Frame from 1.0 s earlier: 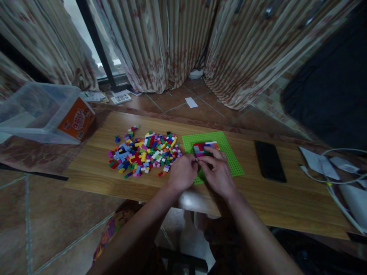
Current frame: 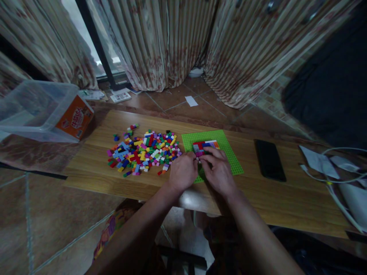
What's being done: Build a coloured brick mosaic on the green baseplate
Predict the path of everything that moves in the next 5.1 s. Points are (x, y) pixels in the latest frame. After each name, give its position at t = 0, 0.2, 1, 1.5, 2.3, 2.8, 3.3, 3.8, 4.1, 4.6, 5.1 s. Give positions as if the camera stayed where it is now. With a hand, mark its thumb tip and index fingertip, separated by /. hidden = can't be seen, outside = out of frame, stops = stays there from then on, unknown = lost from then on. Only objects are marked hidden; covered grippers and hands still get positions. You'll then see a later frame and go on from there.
left hand: (195, 160)/(196, 162) (195, 159)/(195, 162) (195, 158)/(199, 166) (195, 159)/(200, 164) (197, 160)/(200, 167) (197, 160)/(201, 166) (197, 160)/(201, 166) (193, 158)/(198, 161) (170, 151)/(171, 152) (176, 154)/(173, 154) (196, 159)/(201, 157)
right hand: (203, 160)/(197, 160) (202, 160)/(196, 160) (204, 157)/(200, 155) (202, 157)/(200, 157) (203, 155)/(202, 152) (203, 154)/(202, 152) (203, 155)/(202, 152) (203, 155)/(203, 148) (208, 152)/(207, 148) stops

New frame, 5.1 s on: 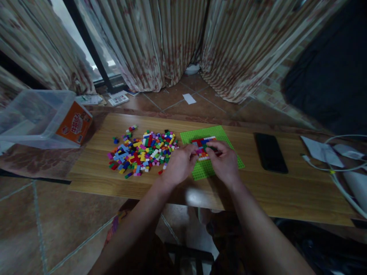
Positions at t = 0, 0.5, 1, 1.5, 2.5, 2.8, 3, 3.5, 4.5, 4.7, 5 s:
left hand: (195, 157)/(200, 154) (202, 157)/(204, 156) (196, 157)/(202, 158) (196, 157)/(202, 156) (196, 155)/(202, 151) (197, 156)/(202, 152) (197, 156)/(202, 151) (197, 157)/(201, 148) (148, 136)/(147, 129) (147, 136)/(148, 130) (153, 138)/(155, 132)
right hand: (208, 148)/(205, 146) (209, 150)/(205, 147) (209, 150)/(205, 148) (209, 150)/(204, 148) (206, 152)/(202, 149) (205, 153)/(201, 149) (204, 153)/(201, 149) (204, 153)/(200, 148) (164, 174)/(158, 175) (164, 173)/(159, 174) (165, 168)/(162, 171)

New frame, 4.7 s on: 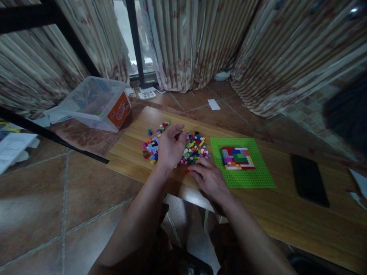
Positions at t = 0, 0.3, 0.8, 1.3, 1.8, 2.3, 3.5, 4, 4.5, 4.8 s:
small yellow brick: hidden hidden (223, 161) (227, 166) (227, 165) (227, 164) (231, 163) (231, 163) (231, 163) hidden
left hand: (185, 133)/(186, 127) (190, 136)/(192, 131) (216, 162)/(222, 163) (224, 169)/(225, 170) (224, 169)/(223, 170) (224, 169)/(223, 170) (211, 157)/(213, 159) (194, 143)/(198, 142) (196, 145)/(199, 144) (201, 147)/(205, 149)
right hand: (192, 171)/(186, 172) (195, 167)/(191, 170) (230, 160)/(227, 161) (229, 161)/(225, 161) (231, 159)/(229, 159) (231, 160)/(229, 159) (243, 155)/(239, 154) (217, 161)/(212, 161) (201, 165)/(199, 165) (208, 160)/(204, 161)

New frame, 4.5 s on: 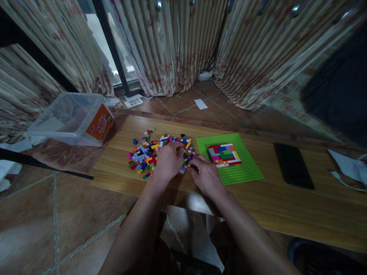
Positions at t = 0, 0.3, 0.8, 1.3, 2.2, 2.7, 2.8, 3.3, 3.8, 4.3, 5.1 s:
small orange-yellow brick: hidden (192, 161) (204, 156) (217, 161) (216, 164) (216, 165) (216, 165) (218, 165) stops
left hand: (181, 149)/(185, 147) (186, 151)/(191, 151) (210, 154)/(205, 162) (210, 164)/(213, 171) (213, 169)/(217, 171) (213, 170)/(213, 173) (213, 170)/(214, 173) (213, 171)/(213, 173) (214, 166)/(214, 157) (208, 159)/(213, 157) (213, 163)/(214, 163)
right hand: (190, 168)/(188, 168) (194, 163)/(190, 164) (206, 159)/(203, 157) (220, 161)/(218, 161) (219, 161)/(215, 159) (218, 159)/(216, 157) (218, 160)/(215, 157) (218, 161)/(214, 155) (235, 149)/(231, 147) (250, 151)/(242, 158) (239, 153)/(233, 152)

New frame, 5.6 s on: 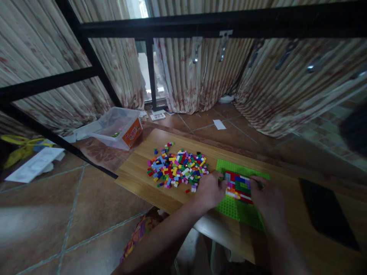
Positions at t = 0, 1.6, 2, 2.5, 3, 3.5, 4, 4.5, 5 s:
light blue brick: hidden hidden hidden hidden (194, 162) (206, 162) (212, 164) (212, 165) (214, 166)
left hand: (225, 183)/(226, 180) (176, 158)/(183, 154) (178, 157)/(184, 154) (178, 157)/(185, 152) (191, 160)/(193, 165) (208, 159)/(206, 163) (214, 162)/(210, 165) (215, 164)/(211, 166) (218, 165)/(214, 170)

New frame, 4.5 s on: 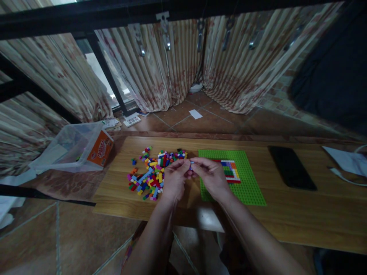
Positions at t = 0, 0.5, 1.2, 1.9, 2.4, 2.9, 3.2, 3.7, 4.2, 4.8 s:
light blue brick: (192, 162) (194, 162) (198, 162) hidden hidden (186, 166) (192, 163) (195, 163) (194, 165) (126, 159)
left hand: (193, 161)/(191, 163) (196, 161)/(195, 166) (191, 160)/(190, 164) (172, 166)/(175, 161) (169, 168)/(174, 160) (172, 165)/(178, 162) (172, 162)/(178, 159) (195, 161)/(199, 166) (194, 160)/(196, 161) (122, 154)/(127, 156)
right hand: (190, 164)/(189, 161) (196, 159)/(194, 165) (199, 156)/(196, 164) (185, 173)/(184, 172) (185, 173)/(183, 168) (186, 167)/(184, 167) (192, 160)/(190, 159) (196, 164)/(194, 161) (198, 168)/(194, 166) (159, 214)/(155, 221)

